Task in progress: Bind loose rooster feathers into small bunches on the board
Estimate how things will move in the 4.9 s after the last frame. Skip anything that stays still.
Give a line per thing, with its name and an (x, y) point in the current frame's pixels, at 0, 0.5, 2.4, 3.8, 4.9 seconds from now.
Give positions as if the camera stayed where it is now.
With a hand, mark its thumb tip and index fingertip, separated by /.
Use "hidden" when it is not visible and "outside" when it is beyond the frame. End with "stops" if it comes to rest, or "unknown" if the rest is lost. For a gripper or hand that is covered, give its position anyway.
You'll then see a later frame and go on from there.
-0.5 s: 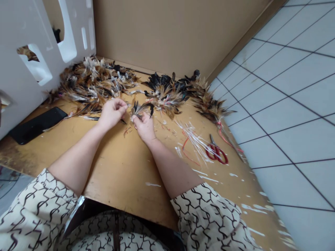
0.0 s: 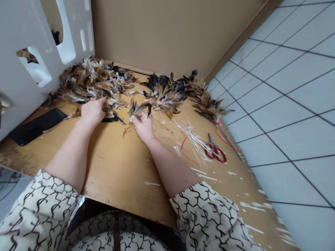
left hand: (101, 110)/(105, 100) (100, 110)/(104, 108) (124, 113)/(131, 111) (134, 116)/(130, 116) (135, 115)/(130, 115)

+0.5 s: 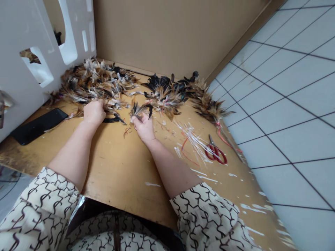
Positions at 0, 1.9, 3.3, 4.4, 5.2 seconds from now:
left hand: (101, 110)/(105, 108) (125, 113)/(132, 112) (135, 117)/(131, 117) (136, 116)/(131, 116) (133, 120)/(131, 118)

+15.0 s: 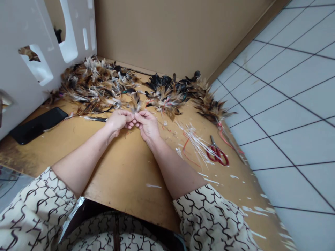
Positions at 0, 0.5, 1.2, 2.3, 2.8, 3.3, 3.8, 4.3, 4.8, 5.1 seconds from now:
small bunch of brown and black feathers: (136, 104) (138, 106) (142, 110) (142, 109) (131, 99) (126, 95) (128, 97) (129, 98) (137, 104) (138, 107)
thin red rubber band: (127, 132) (127, 132) (127, 132) (127, 132) (127, 132) (127, 132) (126, 133) (126, 132) (131, 118) (131, 119)
left hand: (135, 117)/(136, 119) (135, 120)/(134, 121) (137, 120)/(136, 121) (137, 120)/(135, 121) (125, 107)/(124, 108) (125, 104)/(123, 106) (126, 106)/(125, 107) (127, 107)/(125, 108) (132, 115)/(130, 115) (133, 116)/(130, 117)
right hand: (133, 113)/(138, 116) (131, 116)/(136, 116) (132, 116)/(134, 118) (131, 115)/(133, 118) (143, 107)/(148, 110) (129, 124)/(129, 123) (129, 126)/(128, 127) (125, 130)/(126, 131) (131, 118)/(133, 118) (131, 117)/(133, 117)

